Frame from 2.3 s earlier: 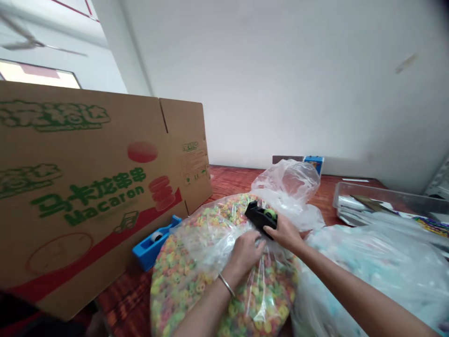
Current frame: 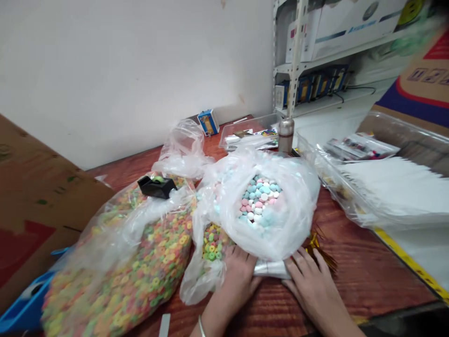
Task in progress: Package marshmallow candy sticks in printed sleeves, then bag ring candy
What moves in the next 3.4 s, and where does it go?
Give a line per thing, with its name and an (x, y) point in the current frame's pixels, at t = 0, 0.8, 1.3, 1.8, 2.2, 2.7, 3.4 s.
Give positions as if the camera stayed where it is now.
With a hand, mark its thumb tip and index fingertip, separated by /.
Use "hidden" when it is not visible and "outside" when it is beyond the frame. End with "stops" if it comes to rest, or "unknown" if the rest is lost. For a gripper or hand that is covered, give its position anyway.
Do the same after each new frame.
small plastic bag of ring candy: (207, 253) (203, 255) (196, 255) (192, 248) stops
stack of printed sleeves: (274, 268) (255, 261) stops
left hand: (260, 274)/(261, 252) (226, 258)/(234, 255) (217, 224)/(214, 219) (230, 219)/(234, 214) (232, 223)/(233, 210) (229, 245)/(237, 239) (231, 237)/(238, 220)
right hand: (288, 272)/(281, 258) (233, 231)/(224, 221) (238, 229)/(232, 222) unknown

